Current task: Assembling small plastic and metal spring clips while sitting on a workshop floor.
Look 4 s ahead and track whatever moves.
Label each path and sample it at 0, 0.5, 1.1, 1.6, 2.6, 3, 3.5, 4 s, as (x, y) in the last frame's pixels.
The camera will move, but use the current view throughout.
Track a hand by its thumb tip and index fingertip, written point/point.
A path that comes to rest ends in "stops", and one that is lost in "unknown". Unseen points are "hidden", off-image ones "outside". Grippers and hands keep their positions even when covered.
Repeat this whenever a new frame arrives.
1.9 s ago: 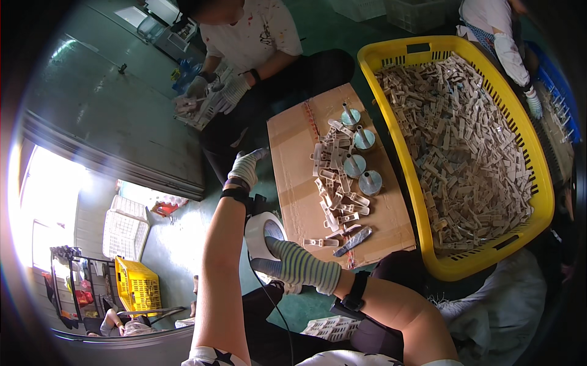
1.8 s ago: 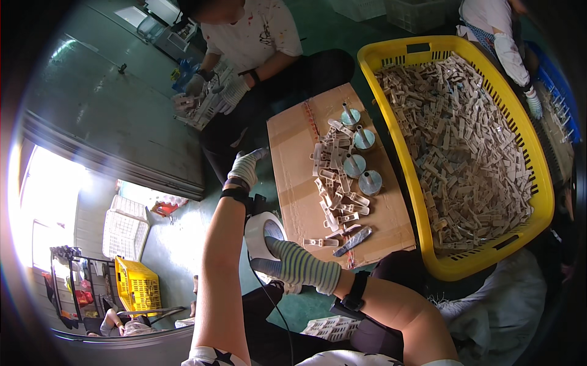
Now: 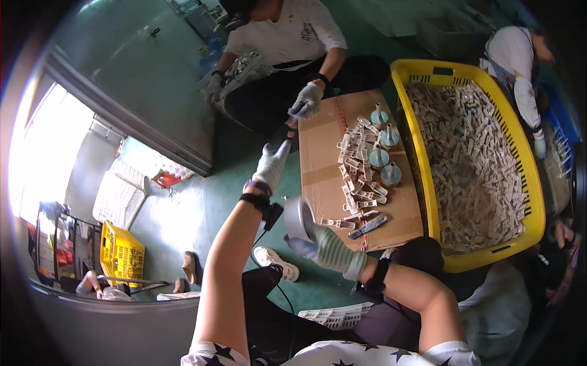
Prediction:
roll of white tape: (298, 222) (315, 288) (321, 286) (321, 284) (325, 289) stops
left hand: (290, 159)/(289, 148) (289, 241)/(284, 230) (287, 234)/(283, 220) (290, 237)/(286, 223) unknown
right hand: (296, 247)/(295, 239) (312, 290)/(310, 292) (317, 283)/(318, 282) (319, 280)/(320, 279) (322, 287)/(322, 286) stops

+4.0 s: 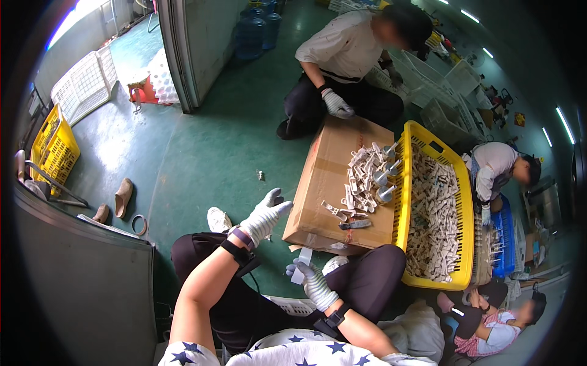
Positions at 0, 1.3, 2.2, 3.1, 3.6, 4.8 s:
roll of white tape: (301, 267) (301, 267) (300, 260) (302, 252) stops
right hand: (300, 265)/(296, 264) (301, 264)/(295, 265) (302, 260)/(296, 259) (302, 249)/(297, 249) stops

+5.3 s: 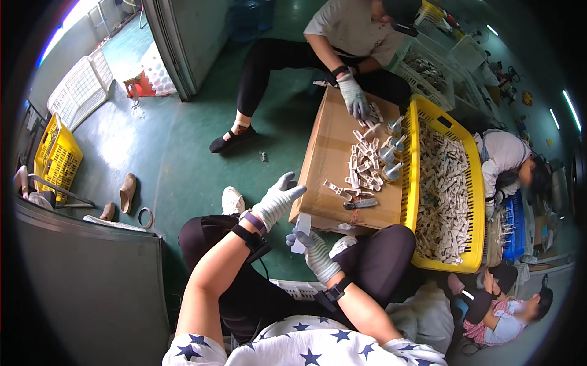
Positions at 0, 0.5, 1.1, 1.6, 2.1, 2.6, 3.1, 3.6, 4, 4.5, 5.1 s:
left hand: (305, 189)/(295, 176) (305, 207)/(303, 193) (286, 230)/(308, 218) (295, 237)/(310, 215) (293, 236)/(309, 217) (297, 240)/(314, 219) (297, 232)/(312, 214) (300, 231)/(311, 213) (306, 226)/(312, 211) (313, 213)/(312, 219) (307, 214)/(307, 217)
right hand: (300, 233)/(295, 233) (300, 232)/(293, 232) (298, 236)/(293, 233) (295, 243)/(295, 234) (293, 247)/(293, 238) (294, 245)/(293, 238) (300, 243)/(295, 239) (307, 232)/(299, 232) (305, 231)/(298, 230) (397, 222)/(395, 210) (401, 263)/(402, 247)

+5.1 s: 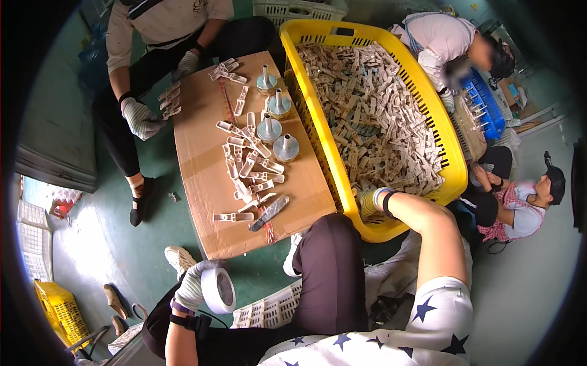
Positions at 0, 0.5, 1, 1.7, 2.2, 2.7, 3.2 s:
handful of white plastic clips: hidden hidden hidden (362, 119) (282, 61) (243, 86) (232, 104)
left hand: (216, 266)/(220, 265) (212, 268)/(218, 266) (216, 266)/(221, 265) (220, 275)/(223, 266) (221, 268)/(226, 263) (232, 277)/(232, 263) (226, 271)/(229, 261)
right hand: (366, 228)/(362, 202) (339, 181)/(343, 180) (347, 167)/(340, 166) (352, 131)/(352, 124) (275, 90)/(274, 69) (237, 107)/(242, 100) (241, 88)/(260, 74)

